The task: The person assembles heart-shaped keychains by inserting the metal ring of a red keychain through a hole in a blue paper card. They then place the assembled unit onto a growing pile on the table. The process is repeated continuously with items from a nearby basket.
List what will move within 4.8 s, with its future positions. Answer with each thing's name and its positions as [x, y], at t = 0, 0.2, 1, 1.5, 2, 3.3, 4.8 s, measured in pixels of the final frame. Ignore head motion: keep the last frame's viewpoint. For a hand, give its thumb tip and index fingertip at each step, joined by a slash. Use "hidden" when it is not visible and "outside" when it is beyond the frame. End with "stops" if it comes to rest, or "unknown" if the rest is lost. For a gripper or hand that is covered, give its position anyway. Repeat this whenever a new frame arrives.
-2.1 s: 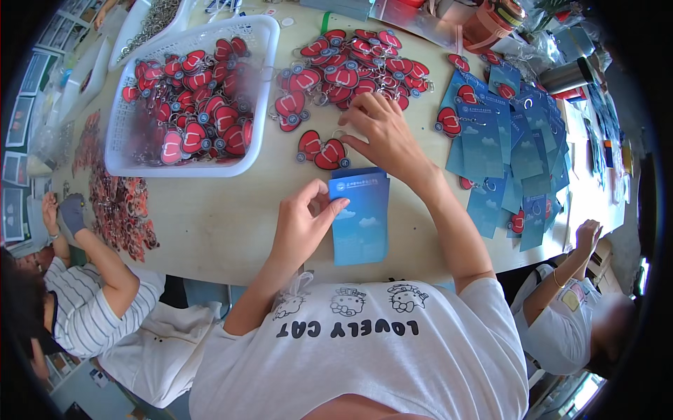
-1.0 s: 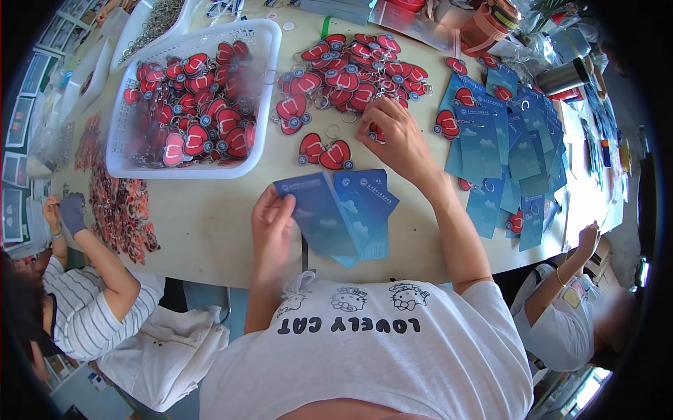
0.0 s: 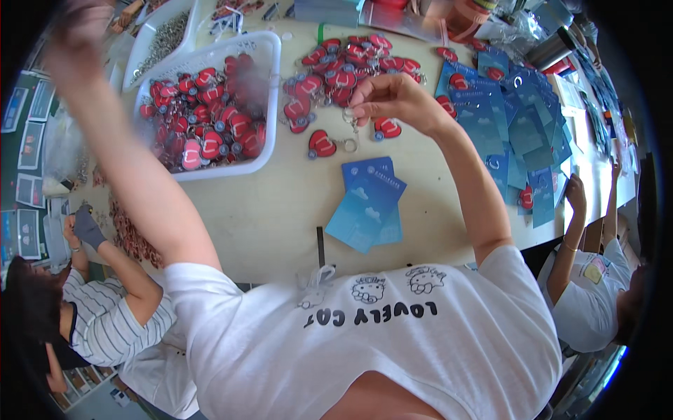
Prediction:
blue paper card: [260, 112] [294, 72] [379, 141] [371, 153] [486, 129] [486, 129] hidden
blue paper card: [365, 210] [365, 210] [365, 210] [365, 210] [370, 205] [347, 136] [467, 118]
red heart keychain: [352, 119] [359, 114] [394, 169] [384, 186] [464, 134] hidden hidden
red heart keychain: [322, 144] [322, 144] [322, 144] [322, 144] [322, 144] [364, 175] [464, 135]
right hand: [356, 114]/[356, 109] [388, 107]/[385, 105] [392, 129]/[417, 89] [385, 147]/[386, 122] [471, 119]/[479, 97] [360, 140]/[368, 125] [487, 107]/[497, 79]

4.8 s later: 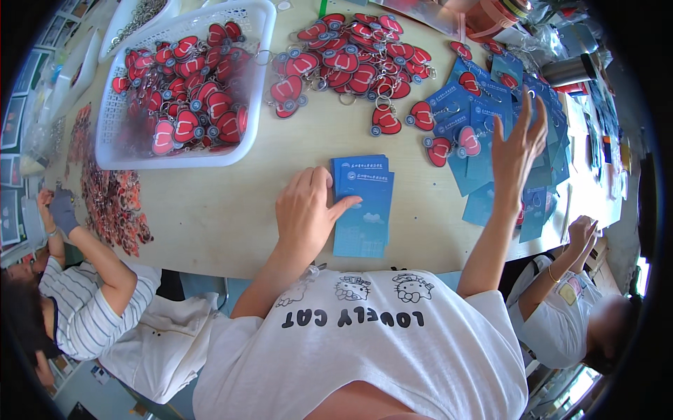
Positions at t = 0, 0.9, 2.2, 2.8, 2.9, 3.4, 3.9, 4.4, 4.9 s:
blue paper card: [364, 213] [330, 144] [492, 135] [492, 133] [492, 133] [492, 133] [492, 133] [492, 133] hidden
blue paper card: hidden [350, 212] [349, 194] [353, 195] [352, 191] [354, 172] [369, 143] [363, 150] [494, 129]
red heart keychain: [386, 121] [426, 168] [461, 112] [469, 99] [469, 99] [469, 99] [469, 99] [469, 99] hidden
red heart keychain: hidden hidden [399, 90] [390, 98] [385, 102] [379, 134] [369, 176] [365, 188] [466, 126]
left hand: [355, 197]/[326, 188] [301, 139]/[302, 126] [349, 190]/[316, 169] [331, 187]/[325, 177] [326, 184]/[321, 172] [333, 165]/[331, 144] [354, 161]/[351, 134] [349, 157]/[343, 132] [354, 178]/[320, 148]
right hand: [498, 117]/[516, 92] [422, 122]/[411, 116] [496, 124]/[510, 103] [401, 97]/[403, 91] [411, 96]/[414, 90] [374, 150]/[381, 142] [375, 148]/[384, 136] [373, 155]/[408, 90] [500, 117]/[524, 93]

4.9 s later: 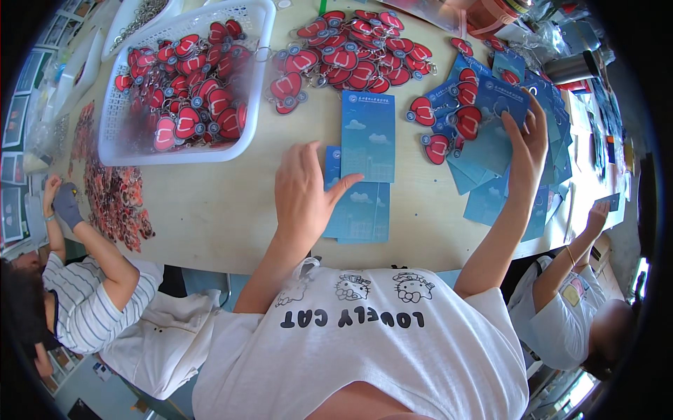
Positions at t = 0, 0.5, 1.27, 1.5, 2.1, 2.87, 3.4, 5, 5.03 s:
blue paper card: [368, 136] [367, 136] [372, 105] [372, 111] [405, 134] [488, 125] [488, 125] hidden hidden
blue paper card: [352, 208] [352, 208] [352, 208] [352, 208] [352, 208] [343, 188] [363, 106] [482, 132] [482, 132]
blue paper card: hidden hidden hidden hidden hidden [375, 188] [375, 188] [339, 196] [340, 192]
red heart keychain: hidden [398, 72] [372, 142] [376, 140] [387, 163] hidden hidden hidden hidden
red heart keychain: hidden hidden hidden hidden hidden [415, 53] [363, 143] hidden hidden
left hand: [354, 173]/[320, 143] [368, 124]/[332, 91] [364, 121]/[359, 106] [364, 126]/[357, 108] [375, 143]/[350, 105] [334, 153]/[329, 158] [344, 117]/[339, 109] [340, 163]/[326, 155] [339, 162]/[326, 156]
right hand: [500, 113]/[525, 89] [395, 68]/[399, 59] [384, 112]/[392, 101] [390, 110]/[411, 95] [416, 133]/[435, 74] [396, 47]/[400, 39] [378, 113]/[385, 107] [388, 57]/[389, 51] [386, 56]/[387, 50]

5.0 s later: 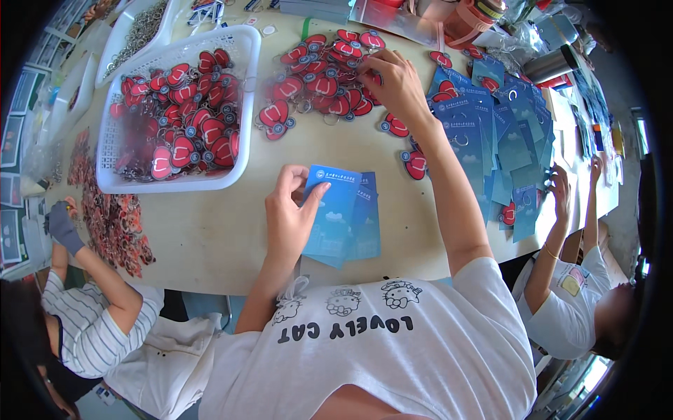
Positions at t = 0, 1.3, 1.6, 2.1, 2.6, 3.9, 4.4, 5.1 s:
blue paper card: [330, 212] [323, 151] [403, 146] [458, 143] [458, 143] [458, 143] hidden hidden
blue paper card: hidden [346, 231] [346, 231] [338, 216] [290, 180] [304, 176] [462, 150] [453, 153]
red heart keychain: [371, 80] [341, 186] [373, 172] hidden hidden hidden hidden hidden
red heart keychain: hidden hidden hidden hidden [344, 105] [339, 184] [435, 154] [428, 154]
left hand: [327, 184]/[315, 179] [310, 148]/[308, 123] [330, 170]/[307, 147] [330, 196]/[313, 188] [275, 170]/[275, 157] [315, 151]/[306, 122] [341, 191]/[309, 167] [337, 177]/[317, 173]
right hand: [365, 76]/[366, 71] [337, 143]/[350, 117] [413, 131]/[420, 100] [370, 126]/[368, 114] [348, 112]/[350, 105] [338, 139]/[347, 101] [466, 132]/[474, 103] [312, 113]/[311, 106]

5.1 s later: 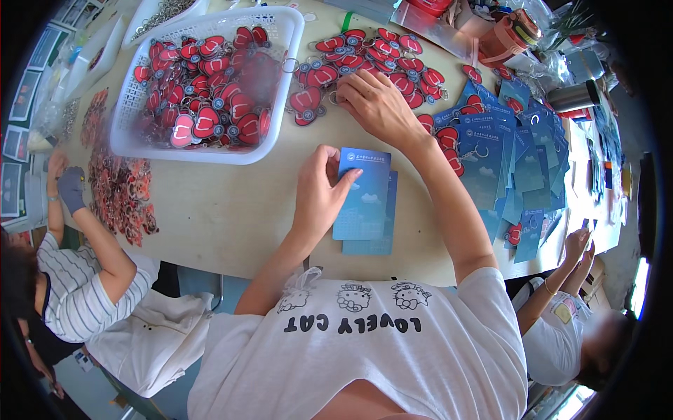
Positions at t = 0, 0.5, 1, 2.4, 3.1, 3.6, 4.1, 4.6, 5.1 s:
blue paper card: [362, 194] [350, 183] [365, 178] [373, 156] [451, 136] [482, 164] [503, 142] [507, 136] hidden
blue paper card: hidden hidden hidden [300, 190] [322, 180] [340, 189] [347, 203] stops
red heart keychain: hidden [394, 130] [394, 170] [375, 198] [441, 166] hidden hidden hidden hidden
left hand: [361, 171]/[341, 164] [326, 152]/[330, 153] [345, 156]/[344, 137] [364, 158]/[357, 132] [346, 185]/[301, 142] [363, 207]/[339, 157] [413, 133]/[417, 101] [406, 106]/[402, 72] [327, 194]/[298, 155]
right hand: [345, 104]/[345, 97] [420, 103]/[417, 103] [425, 159]/[426, 157] [395, 156]/[413, 118] [446, 127]/[453, 101] [404, 134]/[409, 104] [467, 154]/[464, 134] [476, 152]/[474, 132] [440, 170]/[442, 149]

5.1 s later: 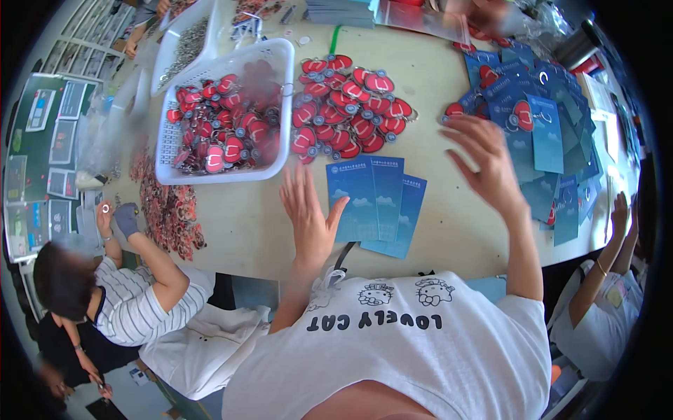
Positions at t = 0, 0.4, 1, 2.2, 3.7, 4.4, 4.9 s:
blue paper card: [352, 202] [369, 195] [401, 200] [370, 139] [459, 81] stops
blue paper card: [387, 197] [386, 219] [397, 220] [397, 220] [379, 206] [349, 174] [345, 135]
left hand: [347, 197]/[315, 165] [387, 221]/[353, 177] [390, 203]/[356, 176] [370, 147]/[365, 131] [351, 185]/[358, 179] [318, 158]/[326, 145] [328, 142]/[328, 134]
right hand: [451, 156]/[446, 134] [380, 188]/[388, 163] [423, 139]/[426, 120] [388, 135]/[393, 131] [399, 88]/[394, 72] [444, 131]/[440, 121] [420, 145]/[421, 133]

